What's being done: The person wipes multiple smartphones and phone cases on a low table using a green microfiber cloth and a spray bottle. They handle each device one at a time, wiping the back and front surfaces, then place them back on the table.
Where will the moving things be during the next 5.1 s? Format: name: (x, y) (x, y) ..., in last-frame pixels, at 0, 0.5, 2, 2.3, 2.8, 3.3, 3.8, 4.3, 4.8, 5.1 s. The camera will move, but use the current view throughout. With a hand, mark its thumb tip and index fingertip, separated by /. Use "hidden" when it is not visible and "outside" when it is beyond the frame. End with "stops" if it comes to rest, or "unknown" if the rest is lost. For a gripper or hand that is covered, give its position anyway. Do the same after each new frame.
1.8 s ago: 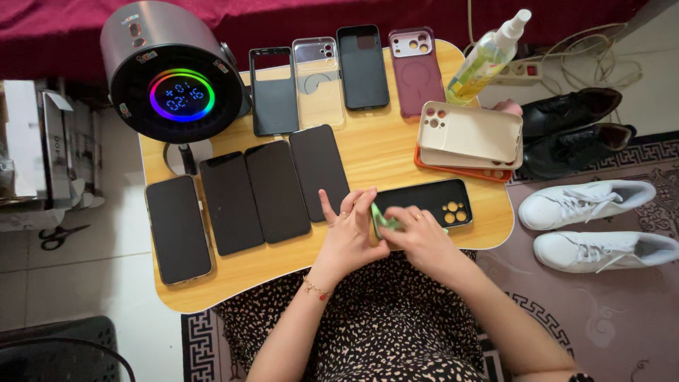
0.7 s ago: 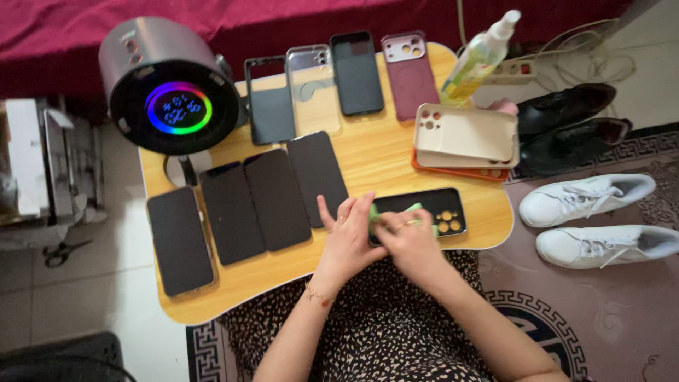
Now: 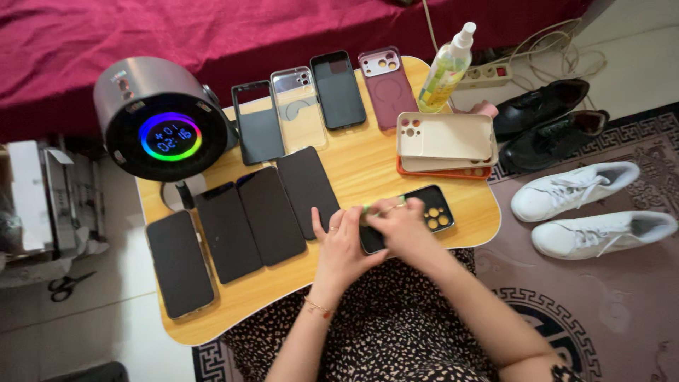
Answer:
green microfiber cloth: (380, 208) (486, 197) (400, 204) (405, 222) (405, 239) (365, 213) (370, 212) (379, 234) (386, 215) (369, 242)
left hand: (387, 253)/(359, 208) (379, 235)/(358, 222) (389, 265)/(352, 222) (387, 267)/(352, 221) (386, 265)/(351, 220) (388, 267)/(345, 219) (388, 266)/(345, 220) (377, 259)/(350, 223) (394, 264)/(349, 223) (389, 260)/(349, 223)
right hand: (382, 241)/(368, 221) (497, 191)/(490, 179) (411, 228)/(396, 209) (420, 245)/(402, 226) (422, 259)/(402, 240) (381, 233)/(367, 219) (384, 234)/(372, 221) (368, 263)/(358, 251) (392, 236)/(382, 220) (388, 258)/(374, 245)

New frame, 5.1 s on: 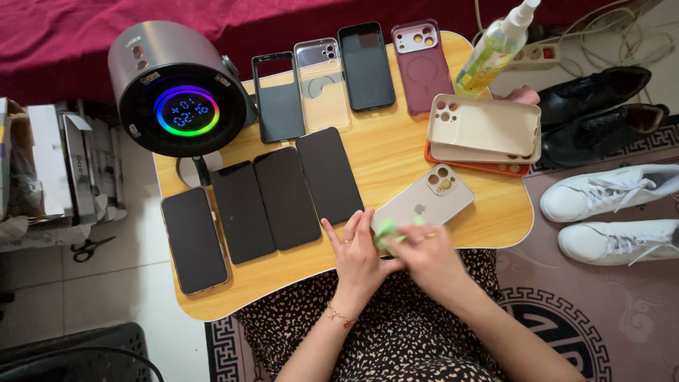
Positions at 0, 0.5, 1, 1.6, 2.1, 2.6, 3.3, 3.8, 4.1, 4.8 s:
green microfiber cloth: (387, 232) (393, 241) (483, 206) (398, 246) (440, 204) (460, 198) (428, 197) (419, 181) (441, 216) (416, 190)
left hand: (407, 252)/(368, 211) (406, 256)/(368, 213) (412, 254)/(369, 214) (411, 261)/(370, 214) (412, 256)/(368, 216) (411, 255)/(368, 216) (407, 258)/(379, 220) (407, 259)/(379, 219) (407, 258)/(378, 218) (410, 256)/(371, 216)
right hand: (406, 250)/(392, 236) (408, 262)/(395, 246) (493, 223)/(483, 200) (419, 275)/(402, 251) (444, 227)/(437, 217) (472, 221)/(457, 198) (446, 220)/(427, 200) (434, 202)/(417, 183) (457, 239)/(437, 218) (426, 213)/(412, 194)

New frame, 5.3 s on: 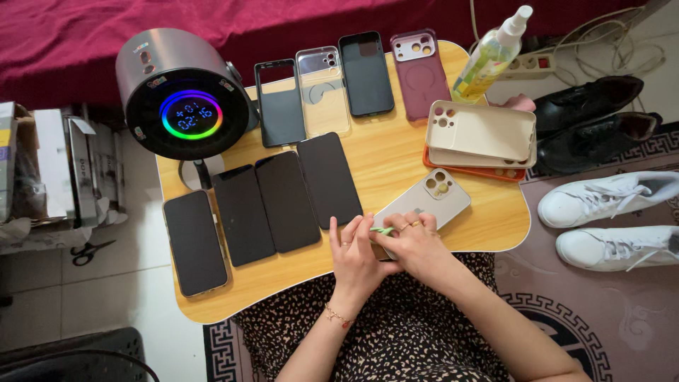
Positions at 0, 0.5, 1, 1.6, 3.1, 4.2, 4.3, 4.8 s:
green microfiber cloth: (383, 230) (385, 229) (384, 217) (377, 221) (425, 211) (407, 243) (405, 244) (381, 230)
right hand: (388, 255)/(372, 233) (390, 248)/(374, 231) (398, 240)/(384, 219) (391, 247)/(376, 222) (447, 233)/(424, 215) (429, 268)/(409, 248) (426, 268)/(407, 251) (389, 251)/(377, 229)

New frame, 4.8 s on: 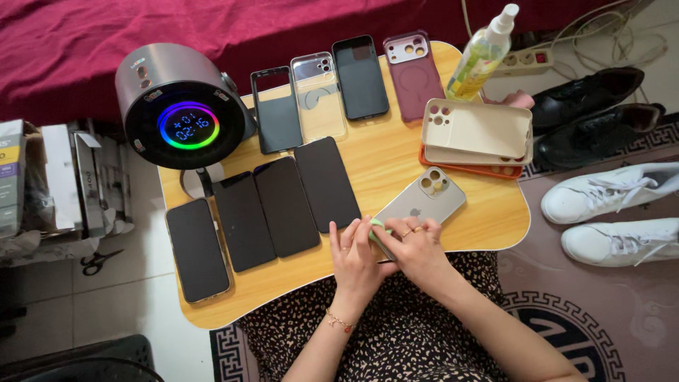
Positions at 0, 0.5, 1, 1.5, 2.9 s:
gray phone case with Apple logo and black interior: (416, 212) (415, 211) (416, 216) (420, 221) (405, 234)
green microfiber cloth: (379, 228) (395, 252) (387, 233) (376, 217) (436, 227)
left hand: (401, 259)/(369, 223) (402, 261)/(368, 222) (399, 260)/(362, 213) (393, 259)/(363, 218) (423, 289)/(381, 233)
right hand: (387, 249)/(374, 227) (423, 272)/(399, 253) (412, 255)/(391, 233) (396, 243)/(377, 214) (445, 225)/(431, 202)

